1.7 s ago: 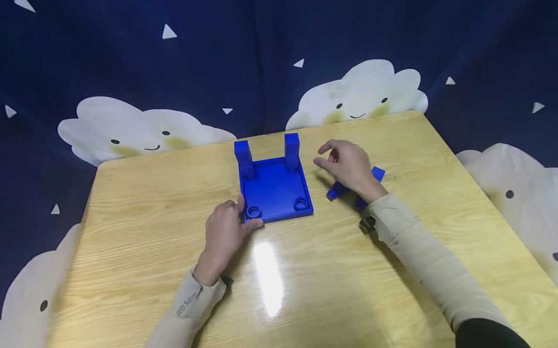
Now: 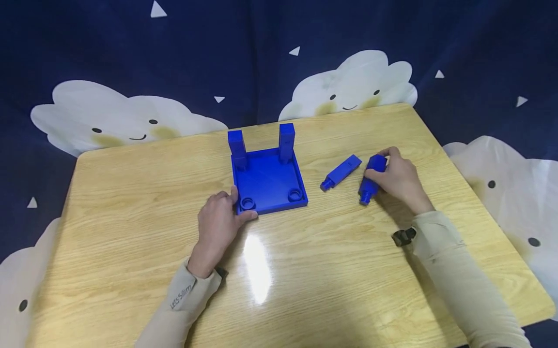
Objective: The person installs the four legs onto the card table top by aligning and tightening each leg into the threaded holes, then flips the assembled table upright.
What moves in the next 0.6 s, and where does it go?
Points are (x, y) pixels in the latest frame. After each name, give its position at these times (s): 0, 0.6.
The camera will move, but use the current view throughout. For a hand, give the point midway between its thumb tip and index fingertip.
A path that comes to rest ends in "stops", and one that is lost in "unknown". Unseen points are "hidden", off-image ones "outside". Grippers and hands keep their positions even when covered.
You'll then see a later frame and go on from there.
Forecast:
blue table leg: (372, 179) (329, 165)
right hand: (376, 162) (334, 149)

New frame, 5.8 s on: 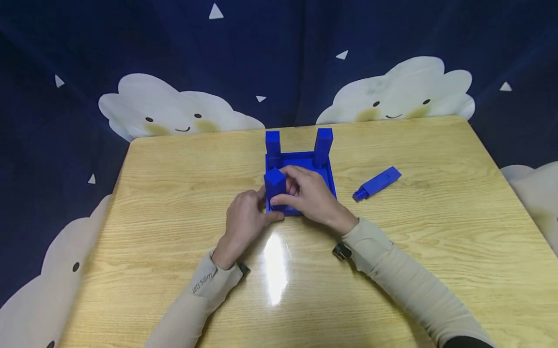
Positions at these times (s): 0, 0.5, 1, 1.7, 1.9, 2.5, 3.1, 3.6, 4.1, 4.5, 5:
left hand: (278, 199) (278, 200) (278, 200) (279, 203) (280, 203) (277, 200) (280, 203) (279, 204) (279, 211) (280, 204) (277, 200)

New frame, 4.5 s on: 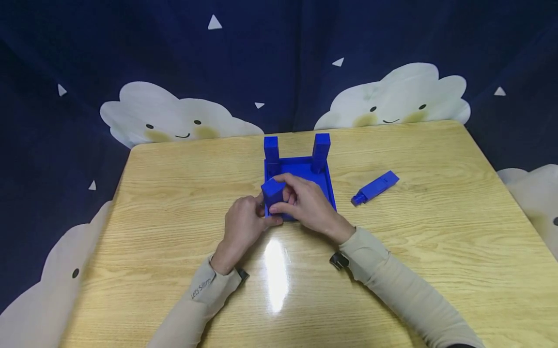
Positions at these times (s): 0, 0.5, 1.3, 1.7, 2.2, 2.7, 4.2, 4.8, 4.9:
right hand: (274, 196) (278, 199) (276, 195) (278, 199) (281, 198) (281, 198) (388, 164) (384, 174) (383, 175)

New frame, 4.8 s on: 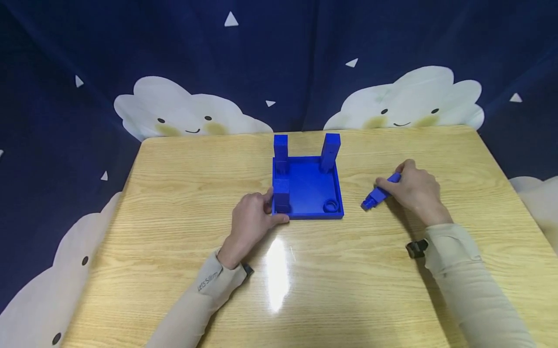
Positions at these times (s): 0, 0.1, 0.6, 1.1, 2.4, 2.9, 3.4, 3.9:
blue table leg: (383, 190) (383, 191) (386, 191) (375, 181) (340, 187) (338, 190) stops
right hand: (390, 177) (390, 178) (391, 174) (383, 162) (350, 178) (346, 185) (342, 187) (340, 189)

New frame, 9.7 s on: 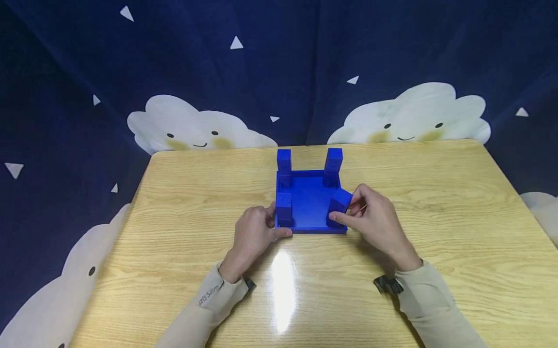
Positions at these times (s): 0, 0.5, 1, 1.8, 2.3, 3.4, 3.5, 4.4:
left hand: (286, 217) (286, 217) (286, 217) (286, 218) (286, 222) (285, 217) (284, 216) (286, 230)
right hand: (344, 211) (337, 209) (339, 212) (340, 212) (341, 213) (342, 231) stops

